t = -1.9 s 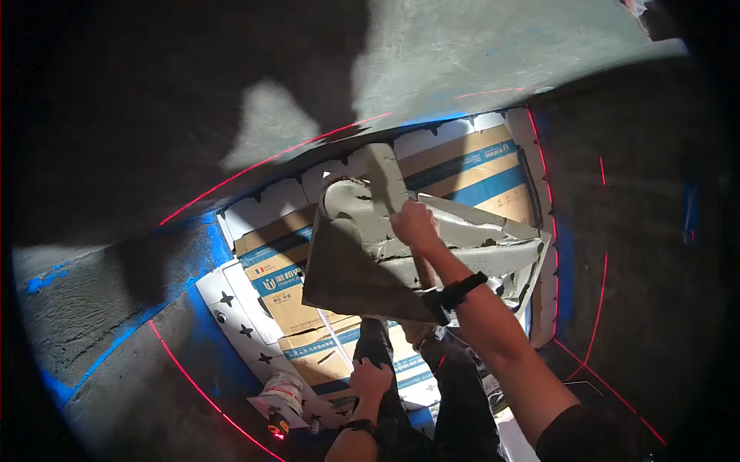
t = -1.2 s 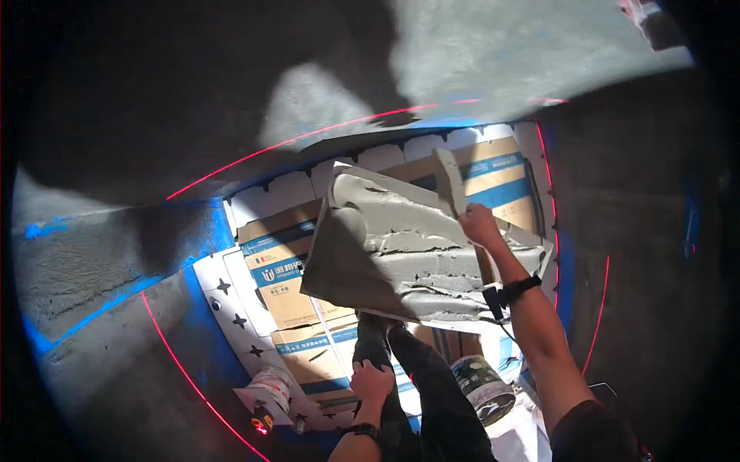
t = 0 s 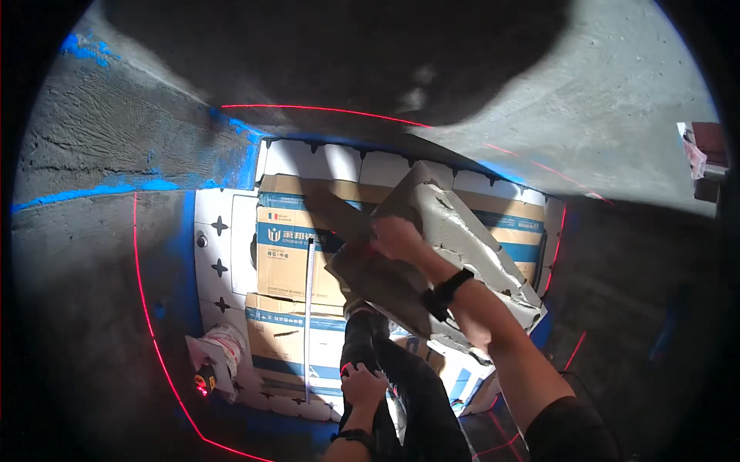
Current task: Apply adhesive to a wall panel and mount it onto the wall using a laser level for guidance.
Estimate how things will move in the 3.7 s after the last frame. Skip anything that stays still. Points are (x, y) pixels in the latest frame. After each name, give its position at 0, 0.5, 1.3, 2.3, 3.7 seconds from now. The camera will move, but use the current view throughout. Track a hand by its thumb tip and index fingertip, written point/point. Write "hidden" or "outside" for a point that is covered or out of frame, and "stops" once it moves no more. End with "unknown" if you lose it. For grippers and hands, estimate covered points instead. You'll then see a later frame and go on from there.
wooden-handled trowel: (350, 224) (346, 238) (320, 261) (354, 302) (360, 319)
left hand: (377, 373)/(360, 369) (379, 375)/(362, 373) (383, 377)/(368, 375) (371, 409)/(354, 409) (327, 410)/(314, 403)
right hand: (377, 238)/(382, 234) (368, 260)/(376, 254) (339, 278)/(345, 268) (375, 295)/(380, 289) (353, 350)/(363, 352)

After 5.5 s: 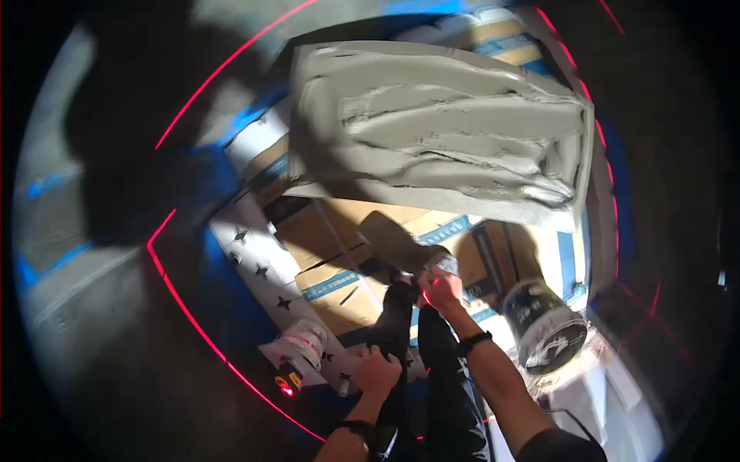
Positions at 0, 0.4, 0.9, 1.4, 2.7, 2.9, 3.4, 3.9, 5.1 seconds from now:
wooden-handled trowel: (405, 253) (353, 193) (314, 171) (304, 166) (485, 257) (544, 293) (518, 357) (566, 267) (580, 136)
left hand: (387, 355)/(372, 351) (395, 348)/(383, 347) (390, 347)/(382, 349) (389, 345)/(381, 347) (371, 340)/(355, 339) (379, 332)/(354, 323) (360, 302)/(342, 282) (352, 285)/(336, 271) (341, 288)/(326, 280)
right hand: (420, 275)/(428, 277) (380, 217)/(401, 210) (336, 162)/(346, 159) (319, 154)/(335, 136) (496, 296)/(508, 294) (534, 325)/(533, 332) (502, 362)/(489, 366) (553, 298)/(550, 305) (575, 150)/(561, 171)

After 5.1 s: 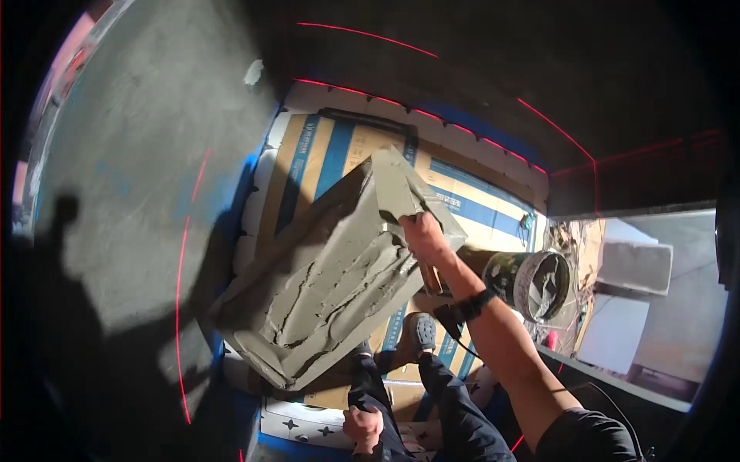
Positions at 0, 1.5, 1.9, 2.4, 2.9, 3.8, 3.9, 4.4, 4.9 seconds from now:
wooden-handled trowel: (397, 196) (420, 267) (460, 265) (402, 278) (440, 258) (339, 264) (350, 276) (360, 266) (400, 298)
right hand: (401, 216)/(409, 235) (440, 290)/(443, 289) (473, 291)/(477, 291) (429, 293)/(432, 290) (448, 286)/(454, 285) (361, 289)/(368, 286) (380, 281)/(384, 277) (387, 269)/(395, 264) (426, 315)/(433, 311)

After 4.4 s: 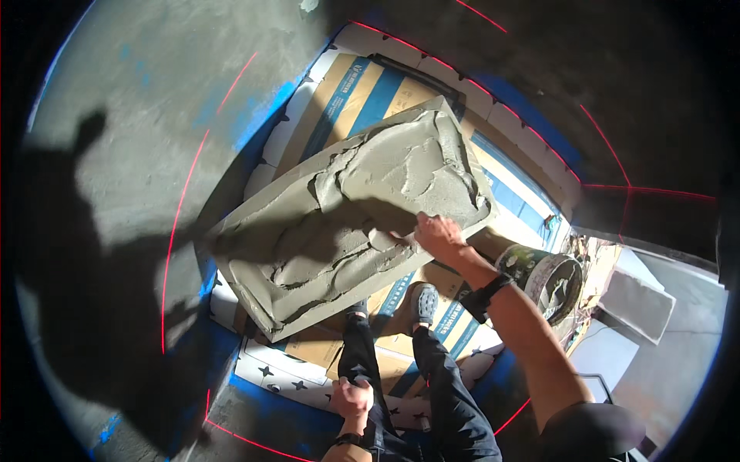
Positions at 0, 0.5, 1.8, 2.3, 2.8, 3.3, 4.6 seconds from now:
wooden-handled trowel: (388, 215) (421, 260) (369, 263) (368, 229) (332, 234) (283, 257) (325, 316)
left hand: (357, 380)/(348, 382) (361, 378)/(349, 378) (366, 380)/(357, 384) stops
right hand: (416, 225)/(425, 222) (444, 285)/(451, 283) (383, 296)/(392, 295) (381, 262)/(391, 261) (357, 261)/(364, 256) (299, 285)/(312, 281) (349, 339)/(360, 329)

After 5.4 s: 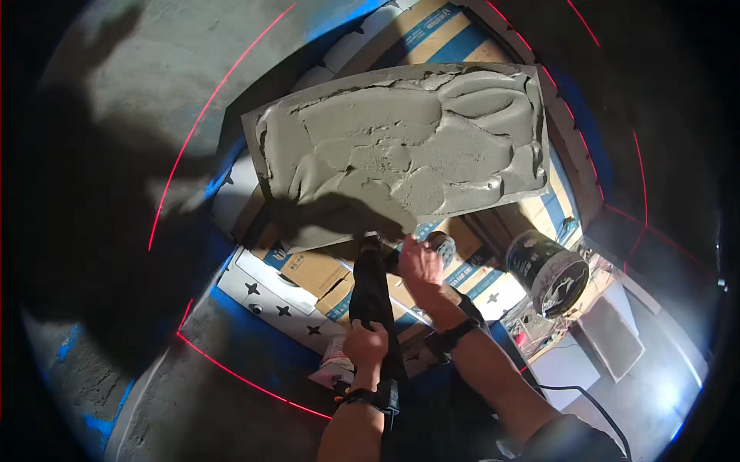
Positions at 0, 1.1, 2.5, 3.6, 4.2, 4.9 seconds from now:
wooden-handled trowel: (387, 219) (410, 184) (462, 211) (497, 199) (492, 196) (483, 201)
left hand: (372, 322)/(359, 324) (370, 313)/(353, 308) stops
right hand: (407, 248)/(414, 247) (432, 201)/(432, 198) (464, 248)/(467, 249) (502, 238)/(508, 239) (501, 236)/(504, 238) (492, 237)/(493, 238)

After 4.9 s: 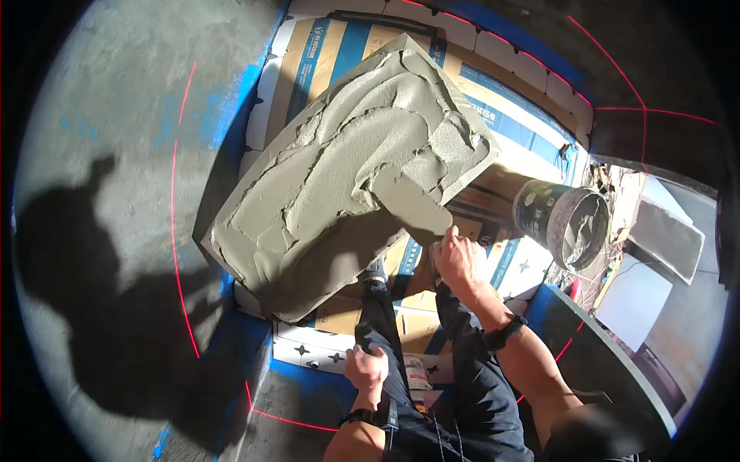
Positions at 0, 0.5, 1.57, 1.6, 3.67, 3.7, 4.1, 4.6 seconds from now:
wooden-handled trowel: (421, 211) (414, 234) (448, 243) (437, 244) (485, 223) (485, 219) (453, 129) (349, 159)
right hand: (447, 243)/(451, 242) (439, 274)/(448, 269) (469, 283)/(475, 283) (458, 280)/(464, 278) (484, 252)/(488, 259) (483, 251)/(488, 259) (468, 162)/(479, 163) (384, 171)/(390, 157)

